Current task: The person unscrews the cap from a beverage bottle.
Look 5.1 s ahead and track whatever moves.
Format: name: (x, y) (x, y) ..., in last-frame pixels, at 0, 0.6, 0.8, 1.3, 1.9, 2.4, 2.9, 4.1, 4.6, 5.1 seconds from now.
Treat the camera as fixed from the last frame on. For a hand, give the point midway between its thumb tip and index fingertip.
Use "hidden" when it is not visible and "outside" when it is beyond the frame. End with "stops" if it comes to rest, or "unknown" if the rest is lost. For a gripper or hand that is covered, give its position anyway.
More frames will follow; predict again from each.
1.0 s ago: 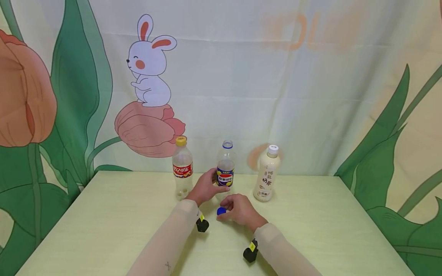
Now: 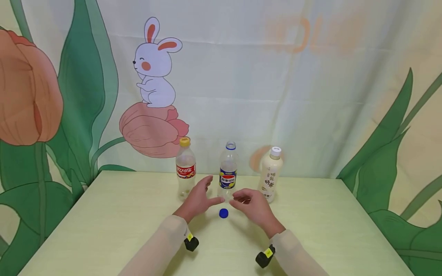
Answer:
cream milk tea bottle: (269, 177) (269, 177) (269, 177) (269, 177) (269, 177) (269, 177) (269, 177) (267, 177) (259, 181) (245, 187)
white bottle cap: (276, 151) (276, 151) (276, 151) (276, 151) (276, 151) (276, 151) (277, 151) (274, 151) (265, 151) (250, 156)
left hand: (214, 181) (223, 184) (229, 186) (240, 188) (248, 181) (254, 174) (262, 171) (260, 173) (251, 177) (239, 182)
right hand: (225, 192) (237, 188) (243, 185) (258, 174) (268, 157) (265, 146) (265, 147) (261, 148) (252, 149) (238, 154)

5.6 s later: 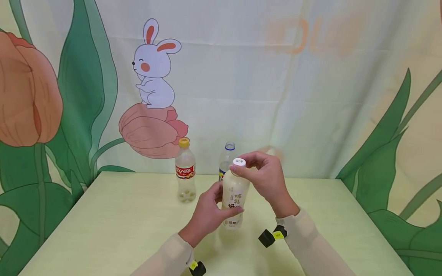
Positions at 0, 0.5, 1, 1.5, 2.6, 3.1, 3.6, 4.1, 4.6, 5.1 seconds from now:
cream milk tea bottle: (234, 196) (233, 200) (231, 202) (231, 204) (232, 201) (232, 201) (231, 203) (231, 201) (230, 204) (230, 207)
white bottle cap: (239, 163) (238, 165) (236, 166) (235, 168) (238, 168) (238, 168) (238, 169) (237, 167) (235, 171) (236, 172)
left hand: (232, 189) (230, 190) (229, 191) (229, 194) (230, 193) (230, 192) (230, 194) (229, 193) (229, 195) (229, 198)
right hand: (228, 162) (226, 163) (225, 165) (225, 167) (226, 165) (226, 165) (226, 167) (225, 164) (223, 169) (224, 170)

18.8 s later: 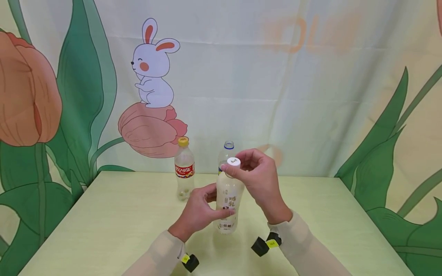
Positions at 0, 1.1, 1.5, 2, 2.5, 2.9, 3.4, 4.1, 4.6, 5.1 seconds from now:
cream milk tea bottle: (229, 199) (229, 199) (229, 199) (230, 198) (232, 197) (237, 191) (249, 182) (257, 177) stops
white bottle cap: (233, 163) (233, 162) (234, 163) (235, 163) (241, 162) (252, 166) (257, 191) (257, 206) (257, 208) (257, 211)
left hand: (227, 192) (227, 191) (227, 192) (228, 192) (230, 190) (235, 184) (244, 177) (250, 174) stops
right hand: (224, 160) (224, 157) (224, 159) (225, 160) (230, 160) (240, 163) (245, 185) (246, 199) (246, 202) (246, 204)

